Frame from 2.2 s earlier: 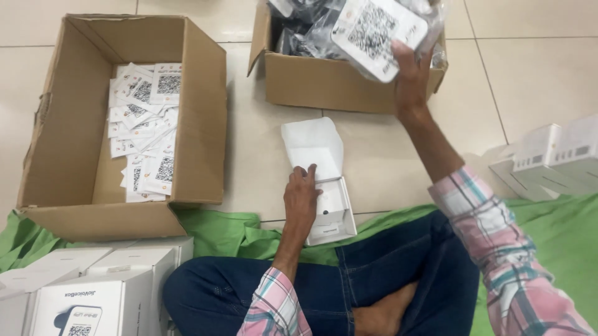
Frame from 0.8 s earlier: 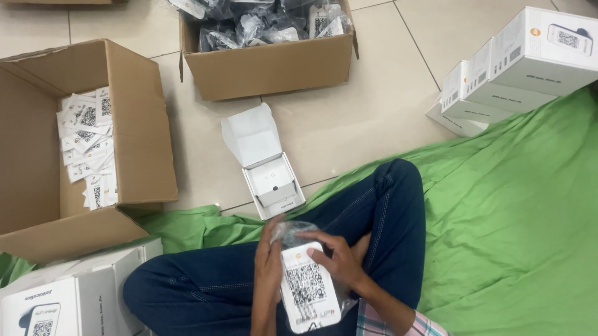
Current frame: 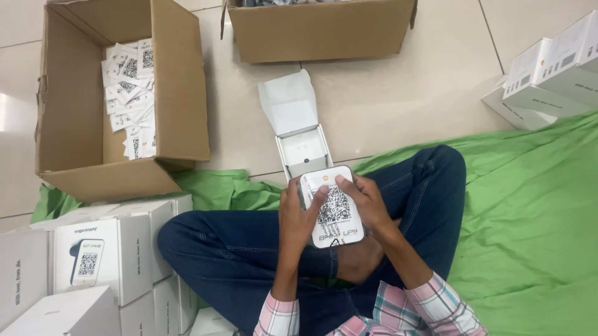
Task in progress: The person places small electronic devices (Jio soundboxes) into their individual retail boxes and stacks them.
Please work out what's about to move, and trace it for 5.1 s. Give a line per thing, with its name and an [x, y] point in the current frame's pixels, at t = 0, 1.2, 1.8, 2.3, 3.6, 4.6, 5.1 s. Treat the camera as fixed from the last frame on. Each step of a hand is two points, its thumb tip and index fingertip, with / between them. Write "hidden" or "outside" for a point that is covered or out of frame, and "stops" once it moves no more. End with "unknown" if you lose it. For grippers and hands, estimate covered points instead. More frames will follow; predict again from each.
white QR soundbox in plastic wrap: [333, 206] [299, 151] [302, 147] [300, 144] [291, 159] stops
white JioVoiceBox retail box: [305, 154] [295, 140] [299, 143] [298, 140] [296, 148] stops
white QR code card: [141, 146] [141, 146] [141, 146] [141, 146] [155, 128] [98, 108] [207, 152]
left hand: [323, 187]/[309, 179] [287, 141]/[276, 134] [290, 147]/[281, 137] [304, 168]/[292, 135] [167, 132]/[151, 121] [124, 102]/[106, 98] [213, 160]/[178, 145]
right hand: [339, 179]/[329, 182] [304, 126]/[310, 126] [304, 164]/[302, 148] [306, 161]/[299, 137] [160, 111]/[147, 111] [129, 92]/[131, 92] [254, 159]/[257, 160]

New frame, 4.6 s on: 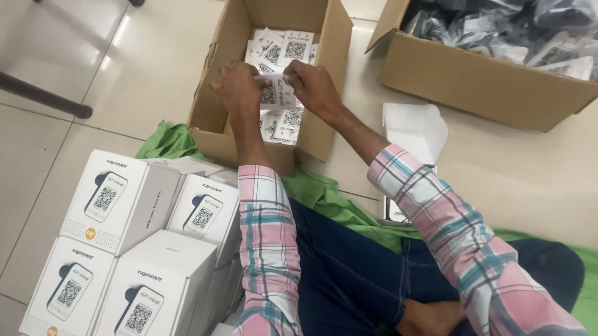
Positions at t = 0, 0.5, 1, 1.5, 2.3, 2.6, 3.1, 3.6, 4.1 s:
white JioVoiceBox retail box: [409, 177] [409, 177] [409, 177] [415, 197] [413, 197] [415, 202] [410, 201] [413, 199] [415, 198]
white QR code card: [274, 91] [387, 186] [468, 233] [464, 230] [465, 226] [494, 258] stops
left hand: [269, 82]/[256, 73] [342, 172]/[313, 145] [401, 207]/[398, 184] [400, 204]/[401, 186] [401, 220]/[405, 187] [380, 160]/[367, 148] [388, 144]/[379, 141] [387, 212]/[395, 160] [387, 210]/[404, 173]
right hand: [286, 77]/[287, 77] [382, 186]/[380, 186] [436, 234]/[439, 212] [431, 228]/[432, 196] [425, 230]/[433, 185] [466, 180]/[466, 158] [458, 147]/[438, 142] [445, 212]/[440, 166] [437, 219]/[443, 175]

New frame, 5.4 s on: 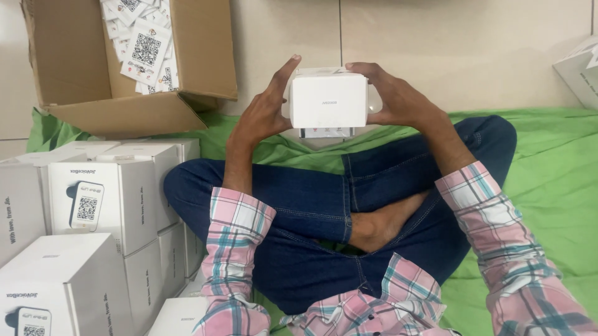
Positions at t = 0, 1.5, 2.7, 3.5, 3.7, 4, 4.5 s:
white JioVoiceBox retail box: [328, 103] [332, 87] [333, 91] [330, 80] [330, 78] [348, 92] [231, 149]
left hand: [305, 123]/[300, 63] [322, 109]/[302, 93] [322, 135]/[304, 108] [320, 117]/[310, 83] [331, 119]/[303, 81] [348, 138]/[307, 108] [260, 174]/[255, 158]
right hand: [354, 124]/[352, 66] [356, 113]/[362, 83] [353, 125]/[367, 92] [349, 112]/[356, 87] [352, 101]/[363, 77] [382, 99]/[383, 86] [276, 106]/[270, 79]

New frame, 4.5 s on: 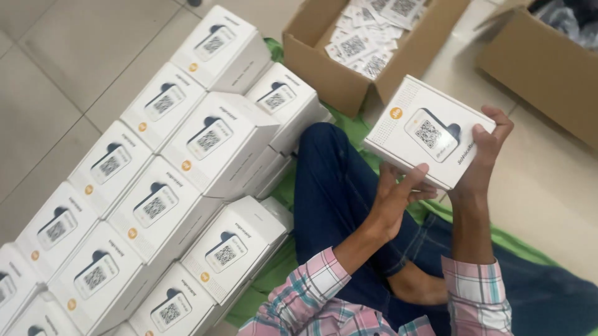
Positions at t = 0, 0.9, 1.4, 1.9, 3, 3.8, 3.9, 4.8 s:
white JioVoiceBox retail box: [432, 133] [264, 88] [261, 92] [236, 138] stops
white JioVoiceBox retail box: hidden hidden hidden hidden outside [444, 198] [442, 198] [445, 204]
left hand: [425, 165]/[411, 156] [296, 120]/[305, 114] [284, 131]/[295, 124] [402, 178]/[408, 179] outside [438, 178]/[434, 167] [440, 185]/[432, 164] [445, 160]/[454, 163]
right hand: [479, 131]/[483, 113] [305, 65]/[303, 72] [301, 68]/[311, 67] [404, 163]/[406, 145] outside [434, 227]/[440, 223] [433, 222]/[430, 223] [412, 238]/[429, 228]

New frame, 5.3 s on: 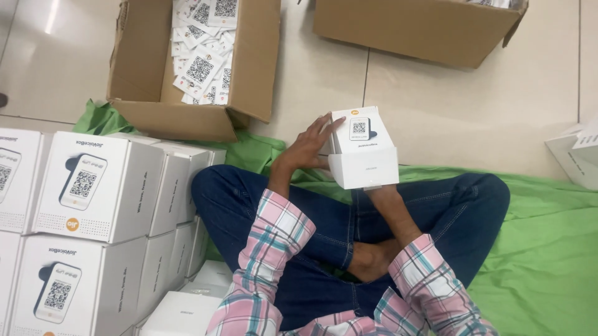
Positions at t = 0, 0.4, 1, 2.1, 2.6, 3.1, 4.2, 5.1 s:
white JioVoiceBox retail box: [362, 145] [354, 140] [353, 137] [355, 142] [357, 142] [357, 146] [362, 127] [360, 132]
white QR soundbox in plastic wrap: hidden hidden hidden outside outside outside [360, 177] [362, 140]
left hand: [330, 161]/[343, 117] [338, 110]/[328, 88] [322, 98]/[306, 83] [346, 153]/[351, 112] [349, 153]/[352, 112] [346, 154]/[350, 115] [353, 154]/[352, 152] [353, 127]/[343, 109]
right hand: [359, 166]/[359, 151] [354, 158]/[354, 139] [349, 159]/[352, 140] [445, 18]/[450, 2] outside outside [373, 169]/[365, 158] [372, 127]/[384, 109]

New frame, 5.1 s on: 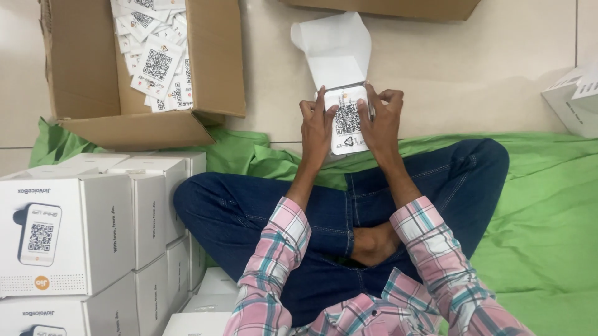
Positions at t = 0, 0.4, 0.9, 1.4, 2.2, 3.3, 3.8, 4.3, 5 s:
white QR code card: [156, 66] [156, 66] [156, 66] [156, 66] [164, 66] [166, 28] [347, 118] [341, 117] [341, 120]
left hand: [336, 106]/[323, 86] [339, 166]/[335, 107] [334, 157]/[331, 107] [330, 152]/[330, 107] [164, 68]/[135, 52] [144, 28]/[136, 26] [328, 132]/[314, 99] [325, 132]/[328, 103] [326, 132]/[331, 105]
right hand: [357, 104]/[369, 82] [358, 126]/[364, 101] [355, 154]/[350, 113] [353, 147]/[345, 116] [349, 146]/[332, 114] [343, 147]/[328, 115] [374, 124]/[376, 100] [358, 141]/[360, 121] [356, 148]/[351, 105]

